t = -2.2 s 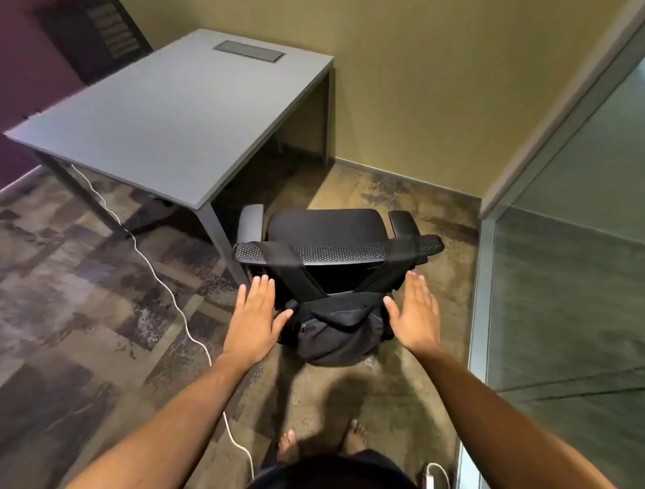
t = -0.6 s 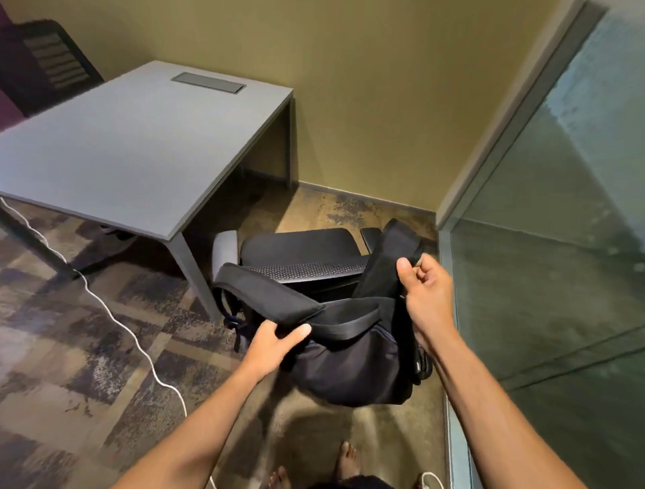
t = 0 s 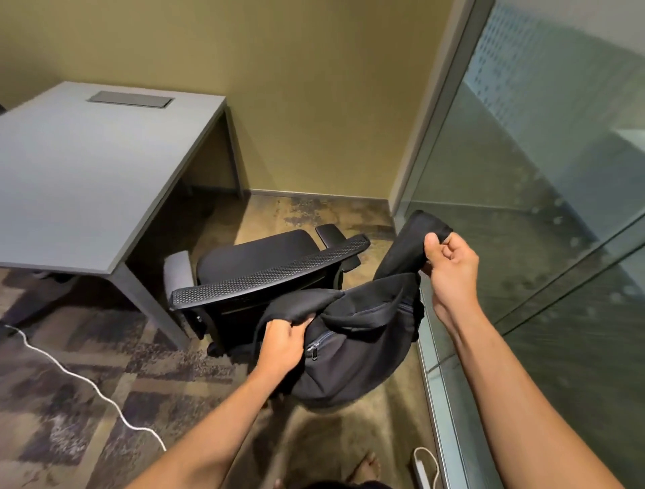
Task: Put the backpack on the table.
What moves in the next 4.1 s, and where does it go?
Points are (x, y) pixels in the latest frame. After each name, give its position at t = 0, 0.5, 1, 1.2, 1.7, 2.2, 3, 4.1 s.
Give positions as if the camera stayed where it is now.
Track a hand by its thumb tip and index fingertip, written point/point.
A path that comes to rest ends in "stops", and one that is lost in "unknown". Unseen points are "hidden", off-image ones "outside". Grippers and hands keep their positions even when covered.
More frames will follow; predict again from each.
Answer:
black backpack: (351, 338) (403, 320) (449, 270) (453, 248) (442, 180) (419, 145) (357, 103) (299, 64)
left hand: (307, 315)/(310, 307) (371, 256)/(360, 266) (406, 217)/(399, 227) (421, 191)/(404, 207) (417, 139)/(402, 156) (390, 115)/(384, 124) (325, 86)/(325, 90) (267, 50)/(266, 49)
right hand: (426, 235)/(427, 255) (483, 248)/(476, 265) (496, 230)/(497, 230) (498, 208)/(497, 210) (490, 149)/(487, 154) (451, 111)/(450, 111) (369, 74)/(368, 74) (295, 36)/(295, 39)

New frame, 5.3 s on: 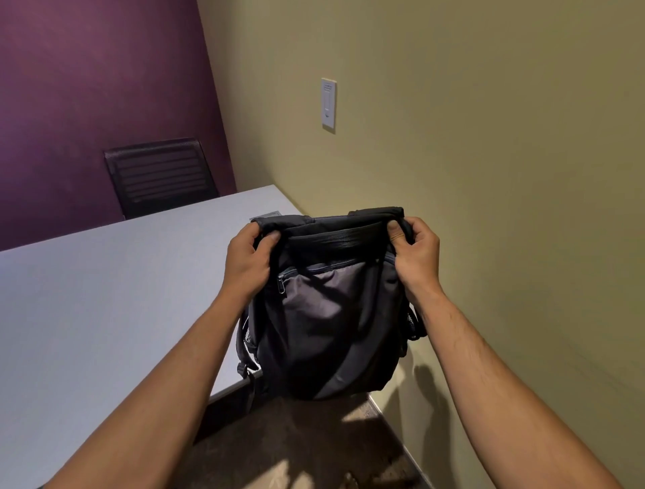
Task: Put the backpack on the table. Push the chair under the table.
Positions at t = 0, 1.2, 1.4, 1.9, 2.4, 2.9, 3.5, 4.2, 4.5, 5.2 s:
black backpack: (330, 305) (327, 228) (335, 225) (346, 232) (345, 234) (354, 232) stops
left hand: (274, 231)/(282, 223) (303, 148)/(308, 148) (316, 144)/(322, 144) (341, 147)/(346, 147) (332, 161)/(331, 158) (274, 183)/(271, 179) (191, 228)/(177, 222) (111, 276)/(90, 269) (97, 292)/(77, 282) outside
right hand: (388, 219)/(388, 225) (374, 165)/(372, 171) (382, 164)/(378, 171) (394, 169)/(394, 175) (372, 176)/(383, 166) (305, 192)/(309, 179) (242, 214)/(251, 198) (190, 250)/(203, 228) (179, 266)/(195, 243) (38, 358)/(41, 326)

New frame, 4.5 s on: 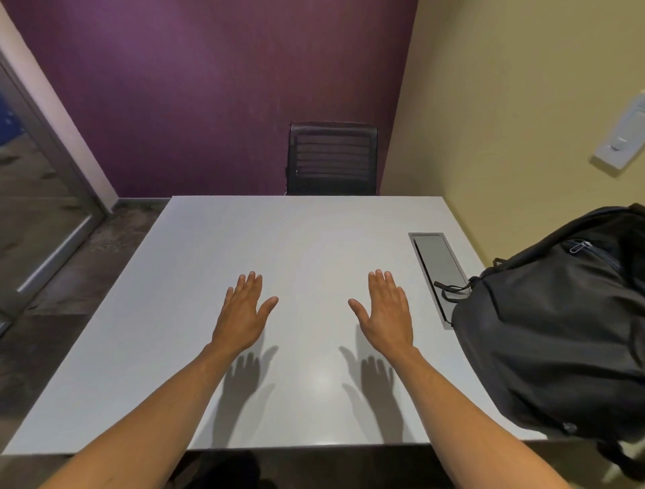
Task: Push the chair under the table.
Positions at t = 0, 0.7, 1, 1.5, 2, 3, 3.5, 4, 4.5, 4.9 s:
left hand: (272, 298)/(256, 275) (126, 442)/(80, 429) outside unknown
right hand: (355, 299)/(375, 273) (219, 372)/(224, 325) outside/(85, 450) unknown

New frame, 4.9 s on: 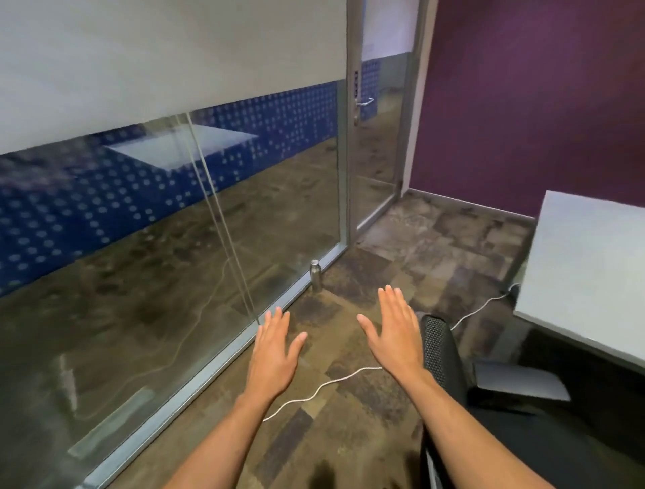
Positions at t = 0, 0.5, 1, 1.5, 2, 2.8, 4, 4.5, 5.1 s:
black mesh office chair: (494, 434) (494, 434) (494, 434) (494, 434) (494, 434) (494, 434) outside outside outside
left hand: (302, 332)/(284, 309) (380, 311)/(377, 287) (462, 341)/(471, 320) (467, 368)/(479, 362) (465, 372)/(455, 372) (527, 396)/(500, 389) outside outside outside
right hand: (361, 313)/(382, 287) (449, 320)/(488, 310) (551, 408)/(616, 421) outside outside outside outside outside outside

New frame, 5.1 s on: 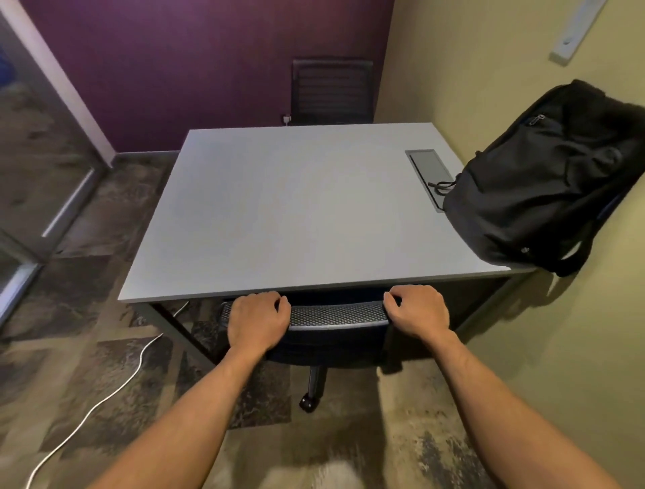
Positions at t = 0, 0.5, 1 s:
black mesh office chair: (328, 328) (342, 305) (335, 305)
left hand: (283, 296)/(275, 320) (304, 276)/(297, 299) (301, 276)/(296, 295)
right hand: (385, 292)/(400, 311) (398, 270)/(408, 286) (394, 268)/(407, 287)

